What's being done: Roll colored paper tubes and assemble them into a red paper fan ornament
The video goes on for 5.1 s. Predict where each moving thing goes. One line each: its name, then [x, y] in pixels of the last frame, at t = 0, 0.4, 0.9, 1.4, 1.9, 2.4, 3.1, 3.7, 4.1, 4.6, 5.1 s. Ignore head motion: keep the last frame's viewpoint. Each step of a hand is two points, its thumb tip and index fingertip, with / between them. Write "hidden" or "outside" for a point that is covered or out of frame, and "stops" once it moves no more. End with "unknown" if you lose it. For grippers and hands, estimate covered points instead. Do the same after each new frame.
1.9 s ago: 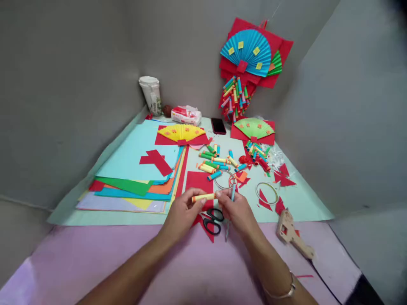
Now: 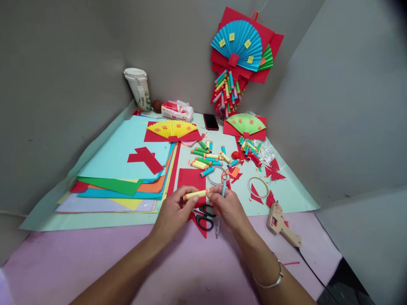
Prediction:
light blue pen: [221, 207] [221, 208] [221, 207] [221, 207] [221, 207] [221, 207] [222, 207] [220, 198] [224, 196] [225, 201] [224, 202]

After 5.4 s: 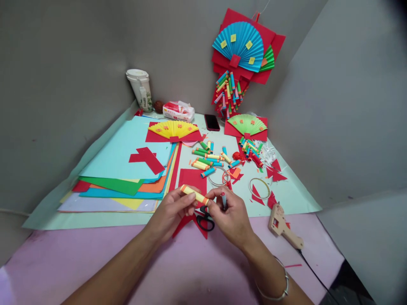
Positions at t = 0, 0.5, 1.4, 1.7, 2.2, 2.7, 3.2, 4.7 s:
light blue pen: [225, 203] [225, 204] [225, 205] [226, 205] [221, 206] [219, 205] stops

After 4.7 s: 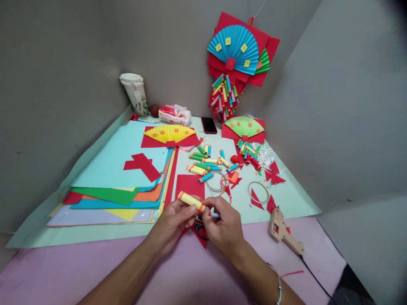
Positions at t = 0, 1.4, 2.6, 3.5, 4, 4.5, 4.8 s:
yellow paper tube with orange bands: [191, 202] [188, 203] [189, 202] [188, 201] [189, 201] [188, 200] [182, 196]
light blue pen: [216, 215] [210, 218] [212, 219] [210, 216] stops
left hand: [198, 206]/[198, 207] [197, 205]/[200, 204] [195, 204]/[196, 206] [198, 204]/[197, 208] [200, 206]/[199, 208] [195, 203]/[195, 209] [188, 197]/[188, 202]

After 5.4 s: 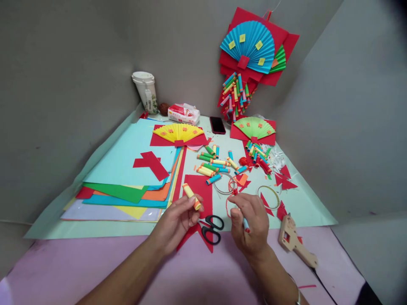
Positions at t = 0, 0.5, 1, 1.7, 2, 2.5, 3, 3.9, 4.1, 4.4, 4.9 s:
yellow paper tube with orange bands: [193, 197] [196, 200] [198, 200] [202, 201] [204, 203] [205, 210] [206, 205] [208, 197] [207, 198] [206, 200] [203, 203]
light blue pen: [244, 220] [250, 216] [241, 203] [231, 190] [235, 184] stops
left hand: [197, 198]/[201, 201] [207, 205]/[206, 208] [208, 208]/[208, 204] [209, 210]/[207, 212] [210, 212]/[208, 213] [210, 216]/[212, 208] [206, 211]/[203, 197] [196, 195]/[197, 203] [195, 194]/[194, 203] [194, 193]/[191, 207] [195, 195]/[190, 208]
right hand: [236, 210]/[229, 202] [241, 203]/[234, 193] [237, 197]/[230, 185] [239, 197]/[233, 179] [229, 196]/[225, 191] [215, 206]/[214, 204] [216, 205]/[218, 205] [221, 202]/[220, 203] [218, 204]/[217, 203] [220, 204]/[216, 207] [219, 212]/[209, 212]

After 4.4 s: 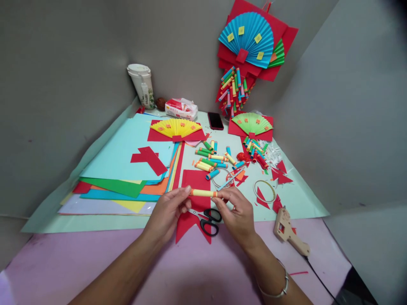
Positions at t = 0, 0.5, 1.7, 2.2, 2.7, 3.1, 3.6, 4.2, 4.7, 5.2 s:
yellow paper tube with orange bands: [203, 193] [201, 196] [200, 197] [199, 195] [199, 193] [199, 195] [211, 185] [214, 184] [211, 187] [204, 187]
left hand: [192, 187]/[189, 200] [193, 189]/[188, 201] [192, 188]/[187, 201] [191, 188]/[186, 202] [190, 185]/[185, 200] [192, 188]/[185, 199] [182, 182]/[188, 186] [191, 190]/[186, 191] [198, 190]/[199, 189] [196, 188]/[192, 188]
right hand: [217, 197]/[214, 200] [216, 205]/[207, 204] [214, 202]/[207, 202] [213, 201]/[208, 200] [212, 199]/[208, 198] [212, 202]/[209, 201] [224, 192]/[222, 194] [224, 188]/[221, 192] [222, 187]/[220, 193] [214, 191]/[213, 192]

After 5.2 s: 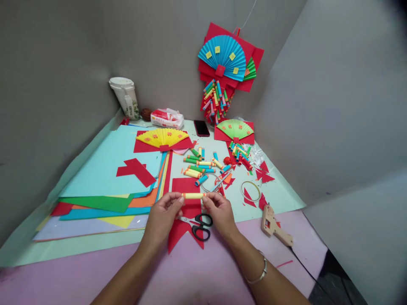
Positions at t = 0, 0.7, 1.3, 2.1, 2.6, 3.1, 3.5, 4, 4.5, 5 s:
yellow paper tube with orange bands: [194, 196] [197, 193] [195, 195] [198, 194] [195, 196] [193, 199] [191, 202] [195, 198] [203, 165] [193, 165]
left hand: [186, 198]/[182, 198] [189, 189]/[187, 200] [186, 190]/[183, 203] [188, 191]/[185, 205] [183, 191]/[185, 204] [184, 191]/[180, 205] [185, 194]/[182, 199] [185, 193]/[181, 206] [189, 198]/[189, 201] [191, 202]/[191, 204]
right hand: [204, 199]/[203, 200] [206, 195]/[205, 200] [206, 198]/[204, 203] [208, 197]/[206, 201] [207, 202]/[205, 203] [205, 207]/[200, 205] [203, 209]/[198, 208] [205, 203]/[205, 205] [210, 166]/[212, 170] [199, 165]/[202, 167]

